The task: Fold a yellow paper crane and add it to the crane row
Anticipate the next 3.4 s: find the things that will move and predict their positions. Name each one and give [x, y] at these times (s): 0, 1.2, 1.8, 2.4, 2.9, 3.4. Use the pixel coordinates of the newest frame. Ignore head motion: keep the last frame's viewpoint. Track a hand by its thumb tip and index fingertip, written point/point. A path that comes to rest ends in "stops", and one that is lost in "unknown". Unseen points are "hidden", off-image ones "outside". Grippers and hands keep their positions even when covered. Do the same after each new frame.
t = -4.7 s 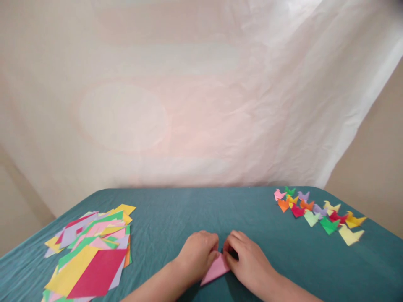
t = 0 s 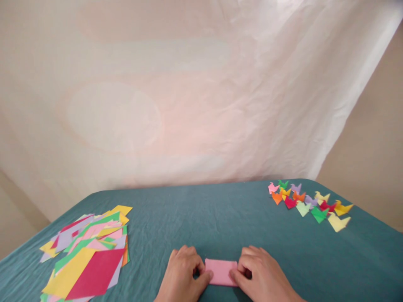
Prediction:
left hand: [207, 271]/[204, 279] [208, 270]/[204, 279] [208, 268]/[203, 278] [208, 268]/[202, 279] [210, 270]/[212, 274] [218, 290]/[224, 286]
right hand: [238, 269]/[245, 281] [238, 268]/[245, 280] [238, 268]/[244, 279] [237, 266]/[244, 280] [238, 266]/[243, 276] [227, 288]/[226, 288]

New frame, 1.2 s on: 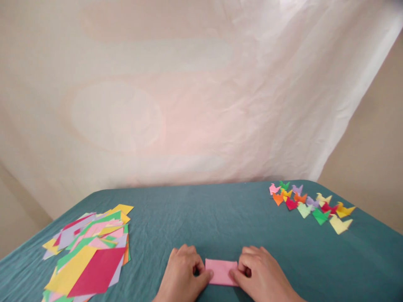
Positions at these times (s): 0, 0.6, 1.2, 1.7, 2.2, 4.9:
left hand: [208, 270]/[204, 278] [208, 268]/[203, 278] [208, 268]/[202, 278] [210, 270]/[212, 273] [219, 290]/[224, 286] unknown
right hand: [238, 268]/[245, 280] [238, 268]/[244, 280] [237, 266]/[245, 280] [238, 267]/[243, 276] [227, 288]/[227, 288] [237, 278]/[227, 258]

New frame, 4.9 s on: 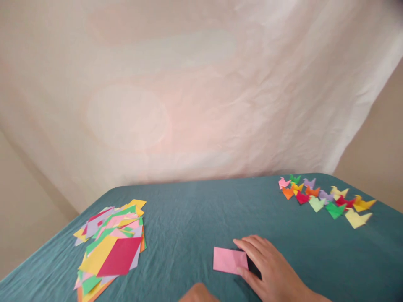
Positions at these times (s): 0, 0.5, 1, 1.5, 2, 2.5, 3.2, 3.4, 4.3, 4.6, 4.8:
pink origami paper: [230, 261] [242, 244] [237, 263] [241, 255] [233, 266] [233, 263] stops
right hand: [245, 266]/[236, 248] [250, 257]/[250, 266] [239, 282]/[240, 274] [249, 262]/[242, 261] [245, 274]/[249, 278] [250, 262]/[258, 273] [251, 258]/[257, 268] stops

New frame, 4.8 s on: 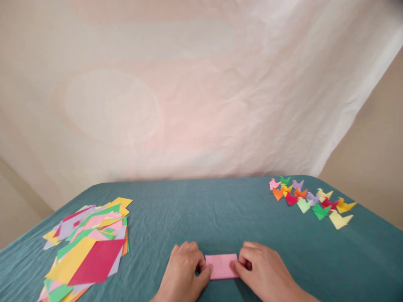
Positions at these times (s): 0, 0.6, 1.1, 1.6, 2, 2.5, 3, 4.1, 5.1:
pink origami paper: [222, 266] [225, 266] [223, 264] [223, 264] [223, 265] [221, 263] [221, 266] [222, 262] [212, 209]
left hand: [207, 264]/[204, 275] [217, 276]/[222, 276] [212, 276]/[218, 274] [214, 276]/[218, 273] [213, 276]/[218, 273] [217, 282]/[220, 287] [211, 282]/[213, 284] [206, 276]/[211, 270] [210, 212]/[210, 213]
right hand: [240, 260]/[246, 272] [240, 257]/[244, 268] [232, 277]/[226, 282] [232, 277]/[225, 282] [231, 275]/[225, 280] [230, 278]/[226, 281] [234, 274]/[236, 284] [235, 278]/[222, 246] [218, 214]/[217, 216]

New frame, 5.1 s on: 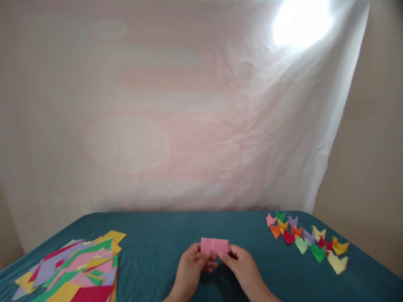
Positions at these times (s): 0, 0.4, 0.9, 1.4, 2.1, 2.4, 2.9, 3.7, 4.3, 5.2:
left hand: [213, 250]/[212, 252] [209, 247]/[206, 255] [212, 250]/[210, 256] [215, 253]/[213, 258] [212, 254]/[213, 260] [213, 256]/[216, 260] [213, 256]/[214, 259] [215, 255]/[214, 260] [216, 256]/[214, 266] [219, 267]/[219, 267]
right hand: [220, 253]/[219, 256] [223, 250]/[224, 259] [224, 249]/[223, 256] [222, 252]/[220, 257] [221, 255]/[219, 257] [220, 256]/[220, 260] [218, 262]/[218, 266] [220, 258]/[219, 259] [218, 259]/[219, 265] [218, 260]/[220, 264]

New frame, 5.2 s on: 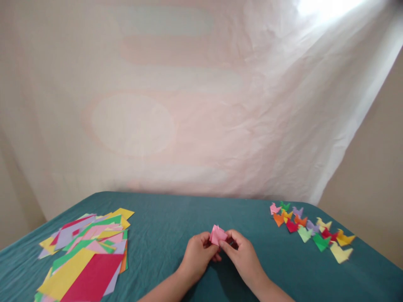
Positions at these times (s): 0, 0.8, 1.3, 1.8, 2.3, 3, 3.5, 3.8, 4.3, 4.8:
pink origami paper: [218, 235] [218, 239] [219, 241] [220, 243] [220, 241] [219, 241] [217, 237] stops
left hand: [221, 246]/[221, 246] [220, 240]/[224, 242] [219, 238]/[221, 243] [221, 238]/[223, 246] [222, 239]/[222, 246] [224, 243]/[220, 248] [221, 236]/[219, 241] [219, 235]/[218, 239] [217, 234]/[214, 233] [214, 235]/[215, 238]
right hand: [220, 240]/[222, 244] [222, 239]/[221, 243] [223, 238]/[222, 243] [222, 238]/[222, 236] [223, 235]/[219, 234] [224, 234]/[220, 236] [225, 234]/[223, 236] [224, 235]/[221, 236] [224, 235]/[222, 239] [223, 235]/[222, 241]

